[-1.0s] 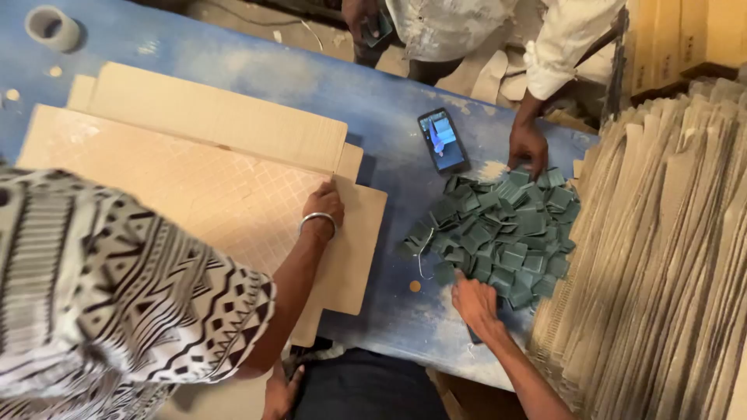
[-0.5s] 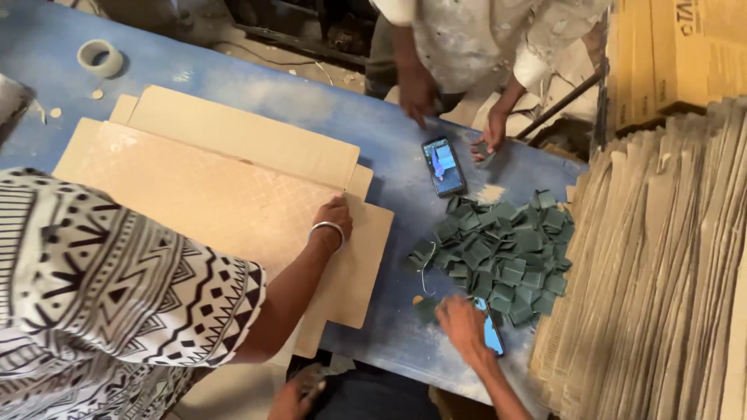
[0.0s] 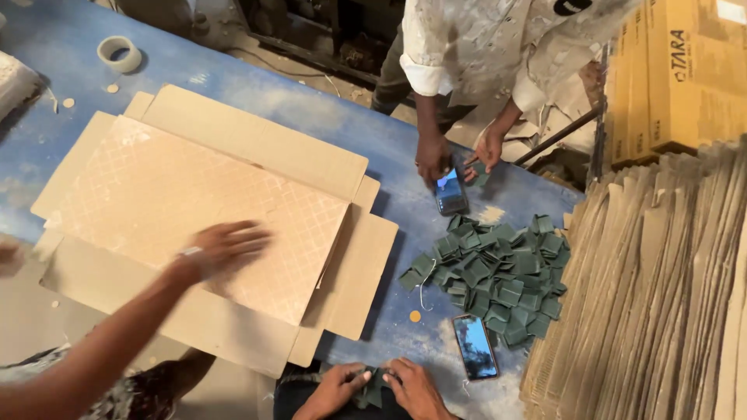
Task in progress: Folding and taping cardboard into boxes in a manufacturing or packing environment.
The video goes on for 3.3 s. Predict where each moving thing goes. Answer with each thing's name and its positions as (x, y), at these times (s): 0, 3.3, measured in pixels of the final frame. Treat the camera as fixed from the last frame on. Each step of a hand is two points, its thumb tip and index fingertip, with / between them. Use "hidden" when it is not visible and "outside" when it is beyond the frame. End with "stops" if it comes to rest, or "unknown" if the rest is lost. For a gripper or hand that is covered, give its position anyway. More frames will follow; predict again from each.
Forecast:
green plastic corner protectors: (371, 385) (44, 235)
left hand: (370, 376)/(371, 379) (39, 234)/(48, 240)
right hand: (386, 377)/(386, 369) (293, 294)/(302, 291)

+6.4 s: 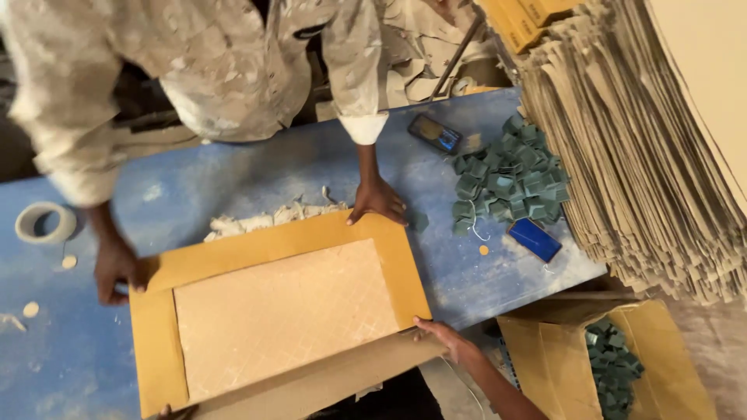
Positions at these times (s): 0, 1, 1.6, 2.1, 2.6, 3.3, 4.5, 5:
cardboard box blank with yellow outside: (280, 321) (296, 276) (238, 137) (194, 30) (194, 30) (194, 30) hidden hidden
stack of beige ceramic tiles: (286, 317) (294, 288) (272, 198) (257, 134) (257, 134) hidden hidden hidden
cardboard box blank with yellow outside: (706, 76) (706, 76) outside outside outside (286, 311) (273, 303) (268, 286)
right hand: (414, 317)/(415, 336) (433, 306)/(412, 307) (685, 181)/(725, 158) (683, 178)/(719, 163) (685, 197)/(685, 188) (384, 375)/(349, 365) (371, 353)/(360, 329) (512, 322)/(507, 315)

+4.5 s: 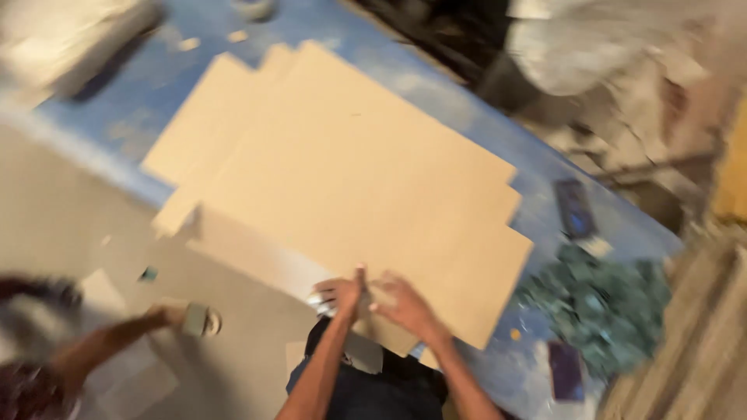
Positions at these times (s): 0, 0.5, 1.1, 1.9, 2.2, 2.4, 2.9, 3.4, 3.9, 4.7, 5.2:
cardboard box blank with yellow outside: (338, 198) (329, 180) (338, 191) (359, 182) (375, 195) (350, 204) stops
green plastic corner protectors: hidden hidden (542, 295) (574, 304) (579, 301) (582, 304) (599, 313) (525, 365) (465, 351) (356, 296) (317, 142)
left hand: (361, 264)/(316, 290) (350, 279)/(311, 278) (395, 349)/(364, 326) (394, 347)/(385, 322) (398, 361)/(364, 336) (419, 374)/(399, 356) (531, 386)/(514, 357) (533, 376)/(528, 362) (476, 353)/(468, 347) (335, 275)/(336, 280) (320, 142)/(318, 126)
right hand: (370, 308)/(376, 284) (486, 407)/(486, 397) (539, 295)/(542, 288) (570, 304)/(575, 301) (579, 302)/(582, 294) (584, 303)/(590, 293) (597, 321)/(601, 312) (529, 356)/(528, 349) (468, 333)/(468, 326) (377, 318)/(381, 319) (485, 230)/(488, 226)

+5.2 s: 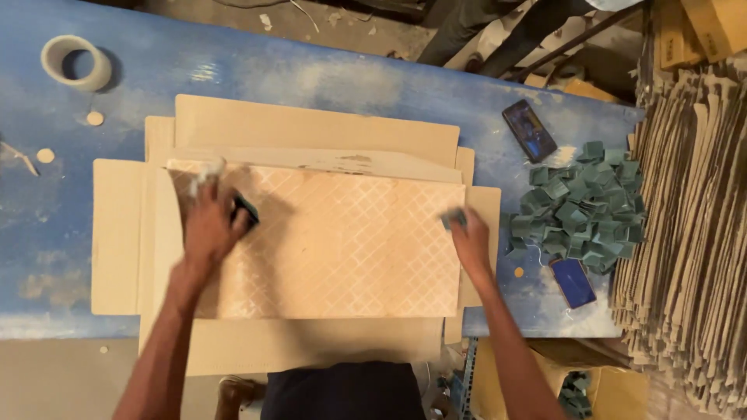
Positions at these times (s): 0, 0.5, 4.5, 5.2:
stack of beige ceramic tiles: (327, 243) (315, 247) (299, 262) (301, 249)
green plastic corner protectors: (243, 212) (231, 190) hidden (184, 344)
left hand: (245, 213)/(234, 195) (229, 188)/(229, 181) unknown
right hand: (452, 218)/(453, 210) (412, 177)/(418, 176) (456, 300)/(442, 301) (451, 301)/(446, 298)

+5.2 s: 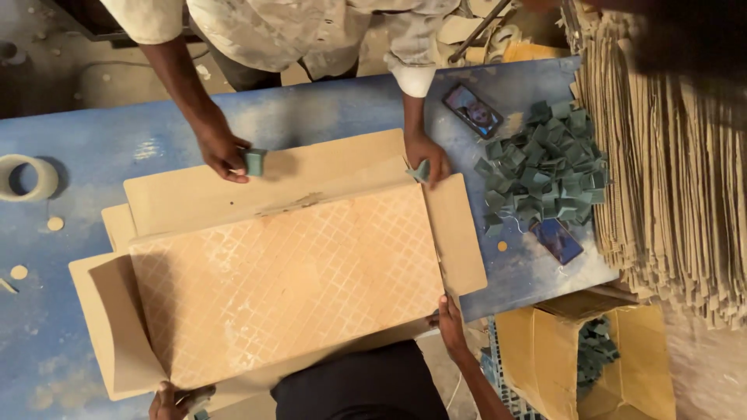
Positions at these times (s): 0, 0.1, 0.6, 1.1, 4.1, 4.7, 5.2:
cardboard box blank with yellow outside: (280, 274) (280, 274) (280, 274) (280, 274) hidden outside outside
stack of beige ceramic tiles: (289, 286) (292, 285) (294, 285) (287, 283) hidden outside outside
cardboard box blank with yellow outside: hidden hidden hidden hidden outside (602, 190) (369, 217)
green plastic corner protectors: (198, 412) (198, 415) (181, 398) (168, 389) hidden hidden hidden
left hand: (160, 379)/(181, 374) (162, 374)/(175, 375) (169, 383)/(166, 380) (163, 389)/(153, 387) unknown
right hand: (443, 297)/(440, 294) (442, 295)/(442, 294) (444, 305)/(443, 299) (442, 304)/(449, 299) outside unknown

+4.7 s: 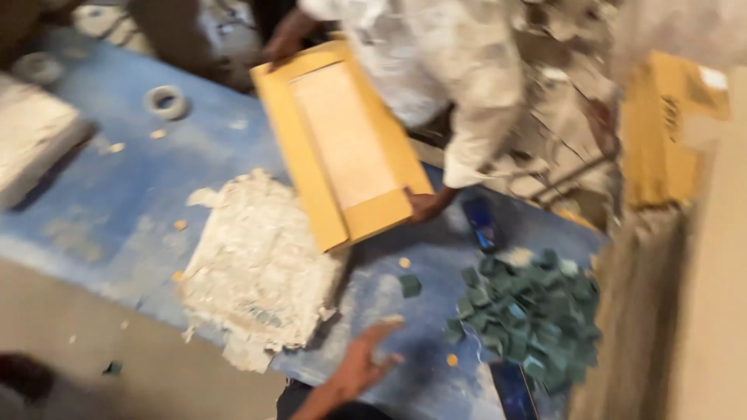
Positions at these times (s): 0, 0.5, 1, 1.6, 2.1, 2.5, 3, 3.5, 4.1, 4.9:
cardboard box blank with yellow outside: (507, 292) (326, 219) (214, 273) (222, 262) (226, 245) (248, 260) (265, 264) (276, 277) stops
green plastic corner protectors: hidden hidden hidden hidden hidden (461, 320) (484, 319) (485, 380) (416, 411) (450, 400)
left hand: (401, 360)/(398, 322) (237, 327)/(257, 320) (189, 352)/(204, 350) (212, 342)/(189, 356) (290, 318)/(248, 347) (276, 314)/(233, 345) (305, 384)/(265, 375) outside/(458, 387) outside/(405, 392) (364, 321)/(344, 309)

